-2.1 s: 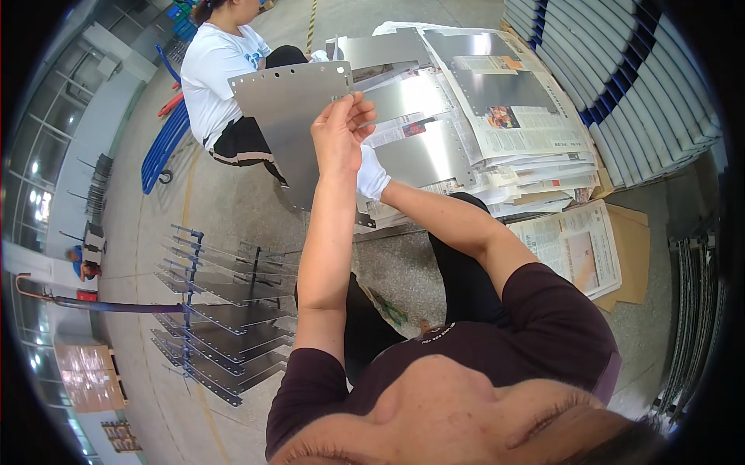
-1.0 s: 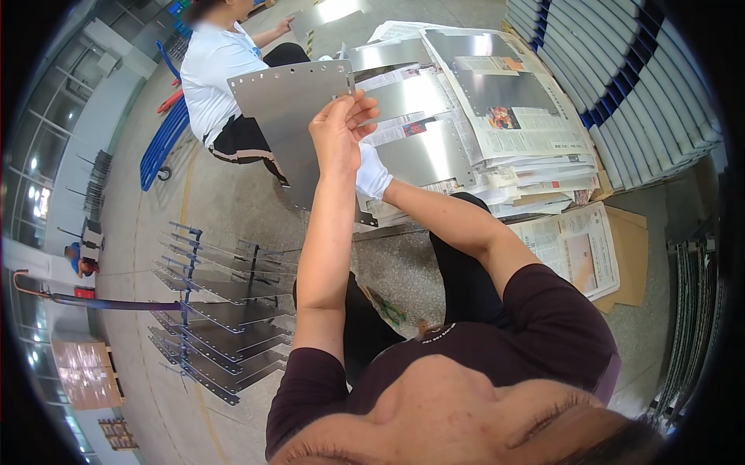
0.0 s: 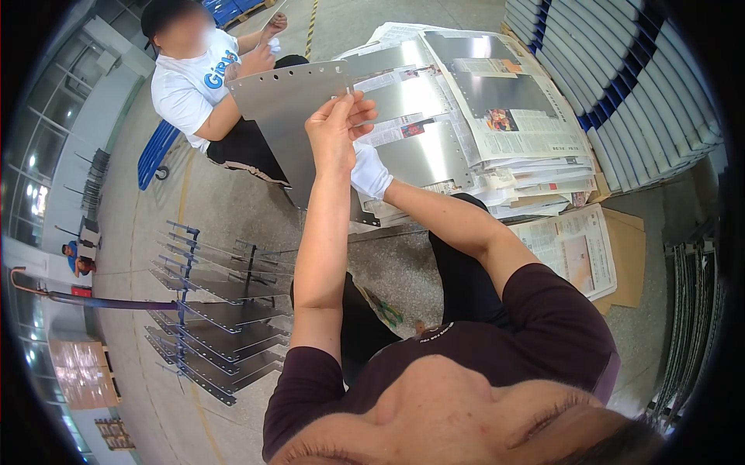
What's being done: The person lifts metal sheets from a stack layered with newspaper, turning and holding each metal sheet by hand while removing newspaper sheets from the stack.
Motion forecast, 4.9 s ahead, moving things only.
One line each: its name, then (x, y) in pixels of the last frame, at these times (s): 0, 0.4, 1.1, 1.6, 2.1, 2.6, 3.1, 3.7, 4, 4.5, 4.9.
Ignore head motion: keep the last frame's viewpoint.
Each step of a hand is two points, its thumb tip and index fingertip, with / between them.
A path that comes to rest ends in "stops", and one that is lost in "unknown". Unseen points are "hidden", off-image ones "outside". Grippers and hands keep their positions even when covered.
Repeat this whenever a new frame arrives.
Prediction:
perforated metal sheet: (292, 130) (291, 131) (289, 133) (288, 134) (287, 135) (290, 146) (286, 151) (289, 142) (287, 138) (290, 134) (298, 130)
left hand: (350, 97)/(359, 97) (347, 98)/(357, 98) (344, 100)/(354, 99) (345, 98)/(355, 98) (341, 99)/(352, 98) (335, 99)/(346, 103) (325, 103)/(337, 104) (340, 101)/(350, 97) (340, 101)/(350, 97) (339, 99)/(348, 91) (357, 111)/(366, 119)
right hand: (335, 160)/(334, 157) (336, 159)/(333, 154) (339, 161)/(337, 156) (338, 162)/(337, 153) (339, 163)/(336, 155) (342, 163)/(341, 160) (338, 165)/(335, 156) (335, 164)/(331, 154) (336, 159)/(333, 153) (339, 147)/(343, 146) (339, 149)/(343, 144)

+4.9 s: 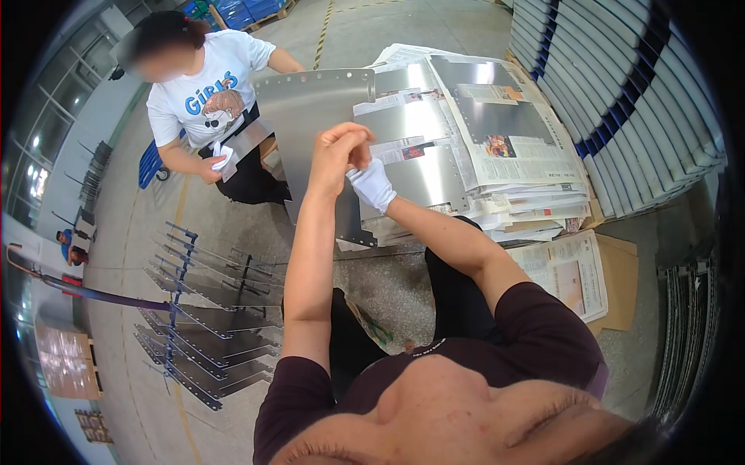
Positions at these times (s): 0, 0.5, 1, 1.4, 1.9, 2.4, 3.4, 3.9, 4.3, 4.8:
perforated metal sheet: (305, 145) (307, 146) (299, 151) (300, 150) (312, 144) (313, 143) (321, 144) (296, 162) (292, 165) (301, 165)
left hand: (364, 131)/(372, 140) (361, 122)/(370, 119) (343, 115)/(352, 119) (354, 120)/(358, 124) (358, 123)/(369, 120) (363, 125)/(378, 123) (407, 206)/(410, 208) (333, 137)/(357, 134) (333, 134)/(348, 135) (356, 134)/(363, 133)
right hand: (343, 166)/(347, 162) (339, 172)/(339, 165) (338, 179)/(334, 174) (339, 178)/(336, 170) (348, 162)/(346, 157) (351, 161)/(347, 155) (352, 161)/(356, 161) (342, 175)/(345, 169) (346, 175)/(348, 166) (334, 183)/(330, 170)

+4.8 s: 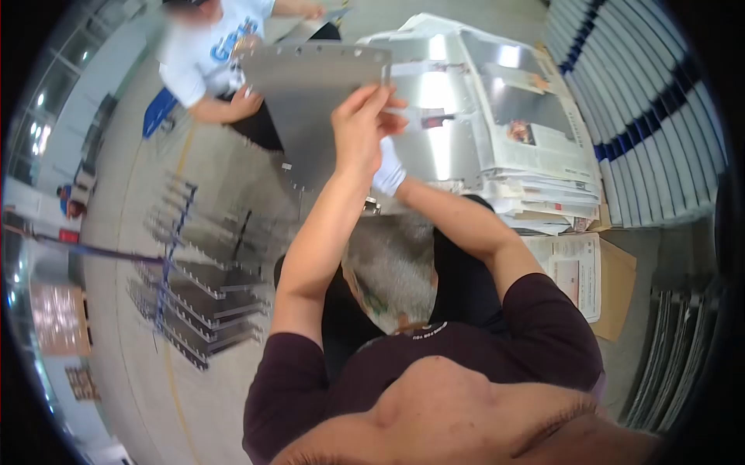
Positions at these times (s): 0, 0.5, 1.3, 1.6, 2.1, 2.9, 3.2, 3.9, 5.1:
perforated metal sheet: (319, 119) (336, 103) (336, 101) (356, 92) (366, 99) (368, 100) (371, 100) (385, 82) (399, 75)
left hand: (387, 92)/(395, 92) (431, 116)/(438, 127) (414, 98)/(430, 90) (223, 308)/(288, 151) (226, 343)/(256, 182) (254, 353)/(255, 192) (254, 353)/(258, 185) (201, 132)/(220, 112) (322, 117)/(328, 107)
right hand: (350, 143)/(348, 128) (359, 141)/(363, 135) (365, 129)/(376, 136) (388, 104)/(397, 119) (405, 91)/(407, 105) (414, 86)/(411, 96) (413, 86)/(413, 98) (424, 87)/(418, 99) (443, 82)/(437, 77)

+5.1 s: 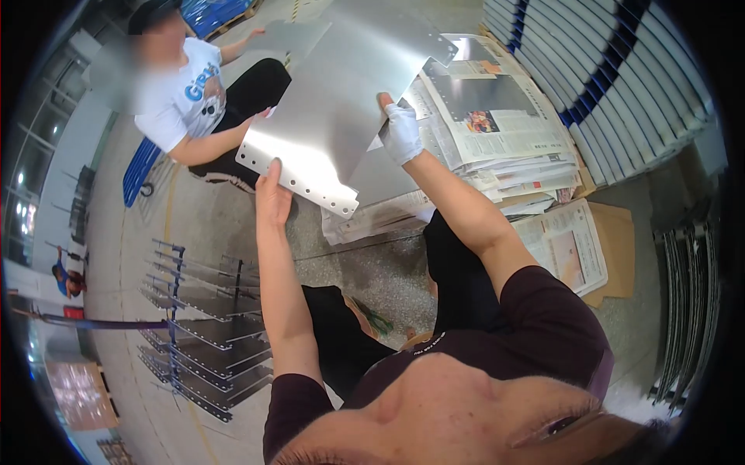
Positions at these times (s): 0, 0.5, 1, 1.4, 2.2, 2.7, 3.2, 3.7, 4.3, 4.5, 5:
perforated metal sheet: (340, 102) (335, 121) (343, 114) (336, 123) (327, 126) (343, 112) (346, 106) (342, 107) stops
left hand: (277, 161)/(281, 150) (317, 171)/(318, 158) (274, 178)/(269, 156) (232, 179)/(253, 168) (231, 181)/(252, 170) (239, 182)/(256, 178) stops
right hand: (384, 97)/(378, 94) (387, 87)/(345, 105) (386, 113)/(365, 106) (384, 117)/(374, 120) (378, 126)/(366, 126) (373, 133)/(359, 120) stops

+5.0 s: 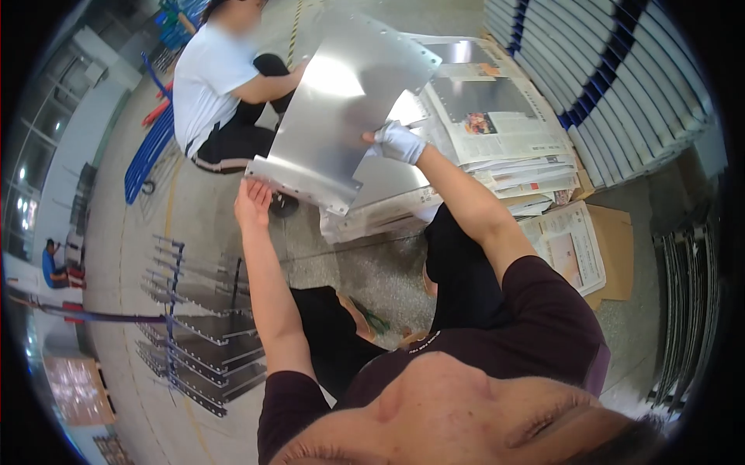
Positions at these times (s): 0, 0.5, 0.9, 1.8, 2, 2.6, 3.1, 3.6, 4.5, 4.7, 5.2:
perforated metal sheet: (338, 110) (331, 131) (327, 138) (317, 132) (344, 141) (305, 74) (503, 103) (585, 216) (554, 202) (555, 204) (545, 193)
left hand: (242, 179)/(255, 179) (241, 179)/(254, 176) (242, 179)/(255, 174) (275, 180)/(254, 154) (281, 180)/(277, 157) (275, 161)/(283, 160) (405, 152)/(406, 152) (496, 161)/(489, 172) (468, 145)/(472, 156) (469, 144)/(473, 151) (474, 123)/(482, 126)
right hand: (367, 135)/(357, 123) (369, 134)/(355, 125) (370, 134)/(359, 132) (384, 116)/(377, 116) (395, 105)/(392, 105) (360, 130)/(345, 129) (494, 157)/(479, 142) (578, 242)/(580, 234) (557, 232)/(556, 223) (558, 234)/(557, 224) (551, 224)/(548, 219)

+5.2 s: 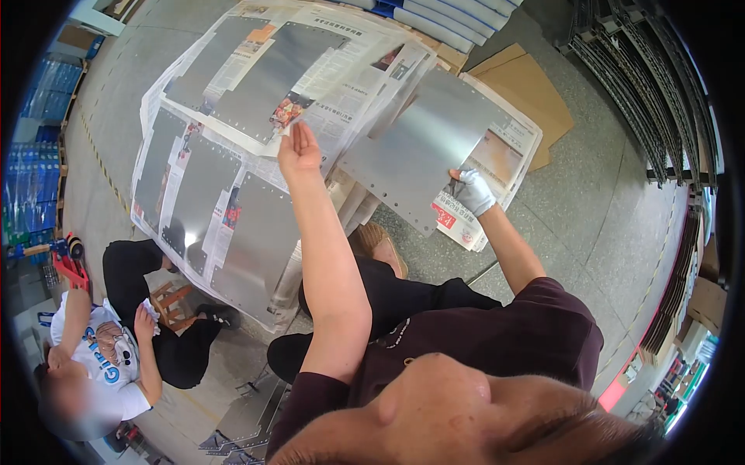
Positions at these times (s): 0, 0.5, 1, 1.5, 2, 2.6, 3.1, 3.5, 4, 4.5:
perforated metal sheet: (421, 145) (398, 143) (364, 99) (370, 115) (376, 125) (377, 119) (383, 104) stops
perforated metal sheet: (277, 79) (277, 79) (277, 79) (277, 79) (277, 79) (277, 79) (277, 79) (268, 85) (265, 84) (285, 107)
newspaper sheet: (318, 79) (297, 81) (314, 77) (312, 80) (316, 82) (315, 84) (307, 87) stops
left hand: (281, 138)/(292, 128) (261, 139)/(266, 124) (275, 138)/(283, 127) (293, 149)/(298, 142) (309, 157)/(312, 151) (323, 160)/(327, 157) (252, 167)/(251, 169) (234, 174)/(230, 174) (245, 165)/(255, 162) (281, 142)/(288, 142)
right hand: (452, 170)/(445, 164) (430, 168)/(422, 162) (391, 111)/(389, 111) (376, 119)/(374, 121) (383, 122)/(380, 125) (375, 98)/(381, 98) (259, 148)/(271, 124) (265, 137)/(271, 121) (259, 138)/(272, 113) (309, 168)/(311, 134)

